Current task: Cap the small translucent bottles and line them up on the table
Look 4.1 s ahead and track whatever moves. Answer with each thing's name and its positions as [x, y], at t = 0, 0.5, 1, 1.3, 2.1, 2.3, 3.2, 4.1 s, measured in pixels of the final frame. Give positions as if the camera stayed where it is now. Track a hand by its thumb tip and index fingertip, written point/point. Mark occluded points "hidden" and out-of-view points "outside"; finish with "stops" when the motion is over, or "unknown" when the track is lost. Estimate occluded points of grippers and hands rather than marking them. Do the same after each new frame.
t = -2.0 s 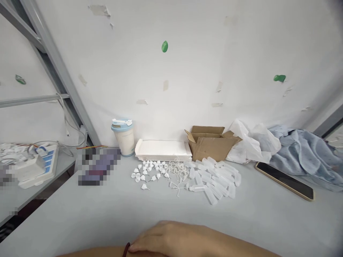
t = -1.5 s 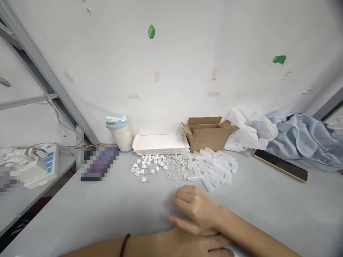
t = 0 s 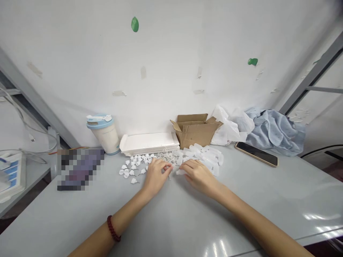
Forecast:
small translucent bottle: [182, 172] [177, 174] [176, 177] [176, 176] [172, 195] [160, 205] [120, 204] [124, 212]
thin white cap tether: [168, 172] [168, 168] [171, 168] [172, 167] [172, 175] [163, 181] [127, 186] [129, 189]
left hand: [171, 167]/[173, 168] [165, 169]/[170, 170] [167, 175]/[174, 174] [168, 178]/[176, 173] [169, 203]/[174, 186] [155, 213]/[164, 198] [121, 211]/[126, 193] [124, 204]/[130, 186]
right hand: [188, 172]/[180, 171] [179, 179]/[176, 170] [178, 182]/[174, 167] [177, 180]/[174, 169] [173, 194]/[163, 185] [168, 206]/[158, 199] [168, 205]/[160, 197] [170, 203]/[163, 200]

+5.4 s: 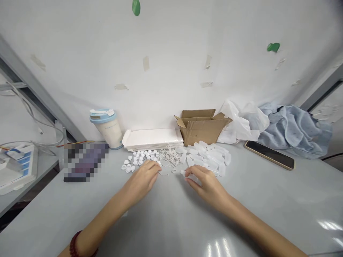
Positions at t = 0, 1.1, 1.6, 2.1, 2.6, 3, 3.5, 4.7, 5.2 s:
small translucent bottle: [186, 174] [180, 183] [180, 182] [179, 182] [175, 187] [174, 186] [173, 186] [176, 189] [178, 193]
thin white cap tether: [160, 168] [154, 162] [149, 157] [165, 171] [175, 178] [178, 177] [165, 174] stops
left hand: [156, 173]/[162, 174] [153, 164]/[154, 161] [148, 160]/[149, 157] [159, 170]/[161, 167] [168, 183]/[170, 181] [172, 184]/[174, 182] [172, 188]/[174, 186] [176, 188]/[175, 200] [168, 185]/[167, 194]
right hand: [190, 178]/[187, 179] [182, 186]/[179, 187] [182, 186]/[179, 187] [181, 186]/[176, 179] [179, 193]/[173, 182] [178, 195]/[172, 184] [179, 193]/[171, 183] [178, 194]/[171, 183] [174, 193]/[175, 188]

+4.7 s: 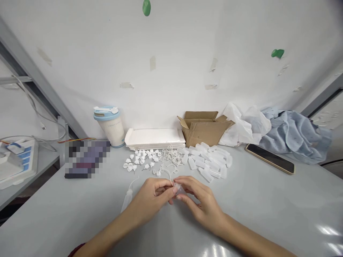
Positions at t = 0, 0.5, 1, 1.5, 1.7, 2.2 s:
small translucent bottle: [179, 189] [181, 193] [182, 196] [141, 201] [136, 202] [134, 203]
thin white cap tether: [168, 174] [169, 175] [168, 172] [146, 176] [142, 180] [142, 182]
left hand: [179, 188]/[178, 200] [170, 184]/[169, 194] [181, 201]/[185, 191] [135, 206]/[147, 189] [131, 209]/[144, 193] [123, 211]/[138, 189]
right hand: [181, 194]/[175, 183] [177, 193]/[177, 188] [178, 191]/[181, 189] [178, 188]/[178, 190] [179, 184]/[180, 188] [179, 186]/[180, 186]

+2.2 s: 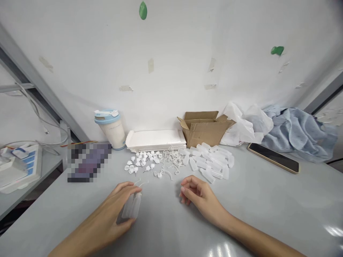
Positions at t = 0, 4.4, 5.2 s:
small translucent bottle: [136, 206] hidden [131, 211]
left hand: [126, 213]/[139, 191] [150, 172]/[158, 171] unknown

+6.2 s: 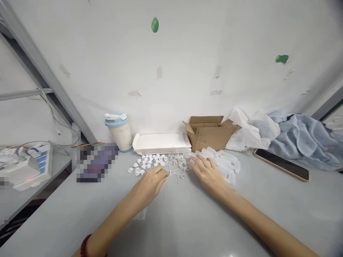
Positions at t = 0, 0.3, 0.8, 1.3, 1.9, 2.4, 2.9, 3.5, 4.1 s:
small translucent bottle: [194, 166] [193, 165] [190, 179] [186, 183] [186, 196] [187, 198] [187, 194] [165, 205] [150, 210]
thin white cap tether: [172, 175] [173, 174] [175, 174] [177, 175] [176, 175] [181, 180] [184, 180] [168, 188] [156, 189]
left hand: [165, 176]/[169, 182] [170, 176]/[172, 181] [174, 175]/[172, 175] [177, 179]/[179, 178] [180, 183]/[179, 180] [185, 192]/[186, 185] [183, 201]/[189, 187] [161, 211]/[168, 196] [142, 218]/[153, 196]
right hand: [201, 169]/[190, 164] [198, 168]/[190, 165] [196, 185]/[194, 178] [192, 192]/[191, 186] [186, 208]/[186, 194] [188, 206]/[188, 185] [186, 197]/[183, 186] [173, 234]/[166, 195] [172, 252]/[162, 205]

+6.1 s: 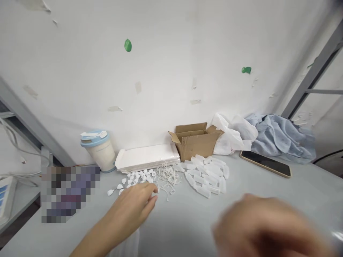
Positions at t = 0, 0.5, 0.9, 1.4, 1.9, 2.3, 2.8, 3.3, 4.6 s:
small translucent bottle: [202, 191] [202, 191] [202, 191] [201, 186] [196, 192] [176, 218] [178, 217] [179, 214] [146, 238]
thin white cap tether: [165, 193] [165, 193] [165, 193] [164, 191] [159, 192] [168, 199] [170, 198] [176, 193] [150, 209]
left hand: [152, 199]/[153, 203] [156, 192]/[157, 198] [155, 193]/[161, 184] [155, 193]/[162, 196] [154, 201]/[158, 207] [164, 211]/[169, 213] [168, 216]/[178, 208] [170, 221]/[179, 211] [142, 252]/[149, 226]

